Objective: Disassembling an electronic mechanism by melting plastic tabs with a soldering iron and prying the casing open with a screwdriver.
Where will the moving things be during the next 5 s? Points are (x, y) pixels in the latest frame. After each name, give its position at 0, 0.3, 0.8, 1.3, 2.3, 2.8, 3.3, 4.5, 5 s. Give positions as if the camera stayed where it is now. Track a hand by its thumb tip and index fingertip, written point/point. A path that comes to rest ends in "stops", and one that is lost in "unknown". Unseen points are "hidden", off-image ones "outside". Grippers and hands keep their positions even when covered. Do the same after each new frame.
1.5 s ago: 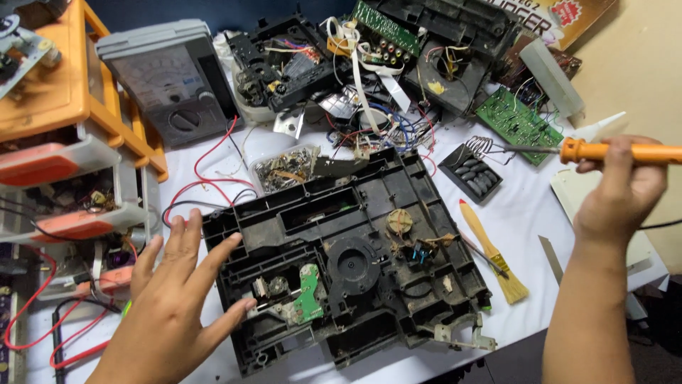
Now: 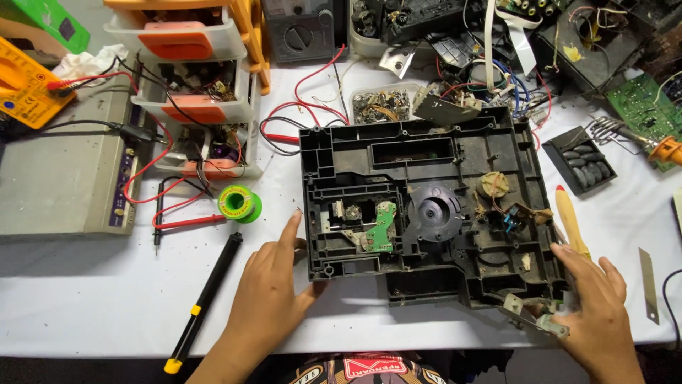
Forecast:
black plastic disc drive mechanism: (432, 213) (435, 210) (433, 203) (442, 192) (476, 166) (480, 156) (478, 153) (490, 137) (445, 203)
left hand: (323, 286)/(299, 216) (314, 284)/(301, 224) (295, 274)/(282, 211) (294, 241)/(275, 185) (285, 204)/(264, 147) (284, 193)/(280, 173) (282, 188)/(278, 182) (323, 178)/(321, 111) (319, 255)/(324, 207)
right hand: (542, 315)/(559, 248) (539, 308)/(563, 262) (578, 301)/(596, 264) (590, 264)/(641, 253) (632, 203)/outside (640, 196)/outside (642, 188)/outside (650, 169)/outside (595, 291)/(619, 265)

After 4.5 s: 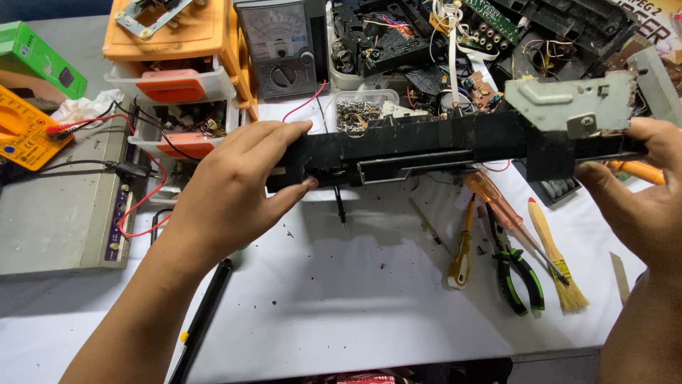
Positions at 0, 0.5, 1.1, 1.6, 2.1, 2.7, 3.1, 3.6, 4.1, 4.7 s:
black plastic disc drive mechanism: (448, 144) (421, 205) (412, 225) (412, 233) (407, 207) (395, 205) (396, 205) (396, 197) (405, 206) (404, 202)
left hand: (312, 183)/(307, 128) (311, 257)/(313, 211) (320, 273)/(326, 243) (321, 213)/(317, 177) (360, 237)/(342, 174) (354, 240)/(337, 177) (355, 235)/(338, 175) (288, 189)/(278, 156) (295, 197)/(289, 159) (293, 196)/(289, 159)
right hand: (580, 164)/(612, 133) (559, 276)/(574, 249) (542, 329)/(541, 283) (540, 319)/(533, 282) (539, 230)/(538, 223) (399, 230)/(379, 208) (402, 208)/(384, 208) (361, 180)/(357, 171) (347, 190)/(348, 199) (349, 196)/(349, 197)

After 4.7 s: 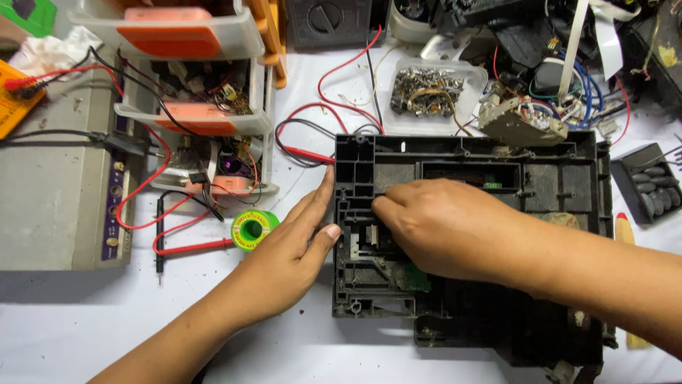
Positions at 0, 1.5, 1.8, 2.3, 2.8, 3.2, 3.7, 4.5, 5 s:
black plastic disc drive mechanism: (471, 240) (474, 237) (475, 237) (463, 244) (463, 244) (467, 239) (456, 236) stops
left hand: (334, 229)/(331, 168) (337, 289)/(332, 204) (337, 289)/(334, 208) (338, 289)/(329, 206) (353, 248)/(369, 204) (402, 223)/(410, 203) (409, 217)/(408, 206) (408, 217)/(409, 205) (403, 217)/(401, 204)
right hand: (403, 226)/(404, 228) (362, 260)/(377, 263) (358, 252)/(378, 262) (464, 225)/(441, 198) outside (617, 302)/(623, 277) (606, 298)/(607, 276) (611, 293)/(612, 271) (536, 308)/(551, 260)

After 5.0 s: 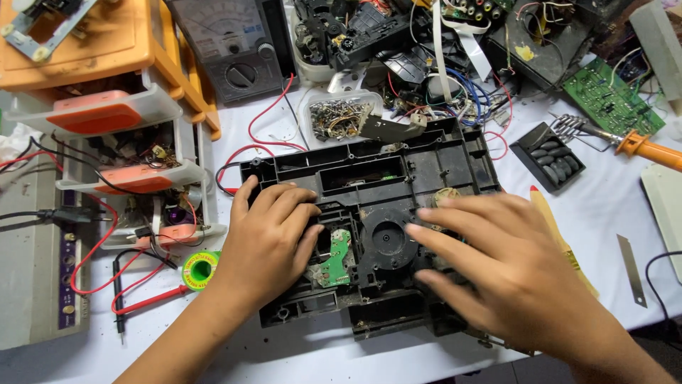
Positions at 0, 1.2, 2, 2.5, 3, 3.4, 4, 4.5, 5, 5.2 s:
black plastic disc drive mechanism: (378, 233) (371, 232) (378, 233) (385, 233) (381, 232) (381, 232) (380, 233) (367, 236) (358, 232) (341, 230)
left hand: (318, 227)/(313, 216) (351, 277)/(360, 258) (375, 302)/(364, 231) (383, 294)/(369, 227) (380, 290)/(363, 224) (379, 290)/(362, 255) (377, 290)/(363, 250) (313, 282)/(293, 210) (264, 315)/(255, 260) (264, 312)/(253, 257)
right hand: (420, 275)/(414, 231) (387, 276)/(394, 240) (507, 242)/(535, 212) (522, 270)/(533, 240) (513, 268)/(524, 238) (511, 264)/(523, 237) (508, 265)/(522, 238) (501, 254)/(504, 240) (401, 278)/(356, 230) (394, 271)/(362, 250)

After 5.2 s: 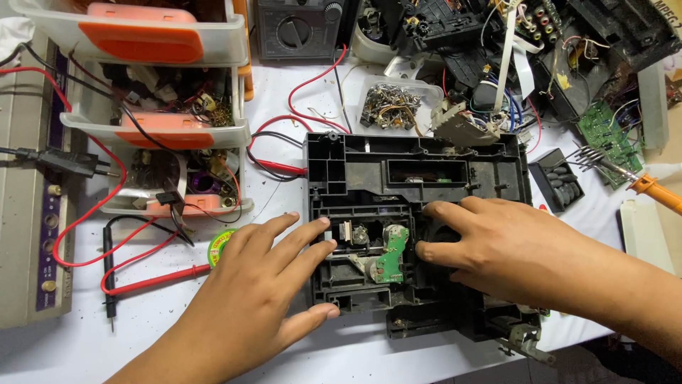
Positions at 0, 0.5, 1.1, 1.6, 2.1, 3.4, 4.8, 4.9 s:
black plastic disc drive mechanism: (421, 229) (424, 230) (424, 231) (425, 231) (429, 231) (447, 231) (432, 232) (440, 232)
left hand: (335, 310)/(329, 248) (336, 308)/(331, 245) (337, 308)/(333, 243) (338, 309)/(336, 240) (334, 310)/(337, 244) (320, 299)/(323, 259) (330, 318)/(309, 225) (334, 316)/(326, 227)
right hand: (458, 275)/(430, 252) (462, 275)/(429, 248) (464, 277)/(425, 222) (463, 277)/(430, 227) (472, 269)/(439, 251) (569, 282)/(572, 257) (531, 330)/(539, 314) (544, 332)/(550, 317)

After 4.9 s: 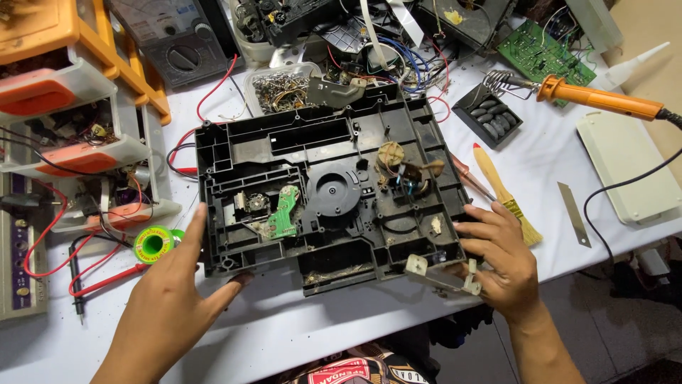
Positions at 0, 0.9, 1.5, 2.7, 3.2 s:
black plastic disc drive mechanism: (332, 192) (310, 166) (322, 58) (297, 25) (303, 36)
left hand: (238, 286)/(201, 207) (281, 220)/(292, 198) (255, 22)/outside outside outside
right hand: (450, 262)/(459, 248) (478, 190)/(484, 187) (447, 45)/outside outside unknown

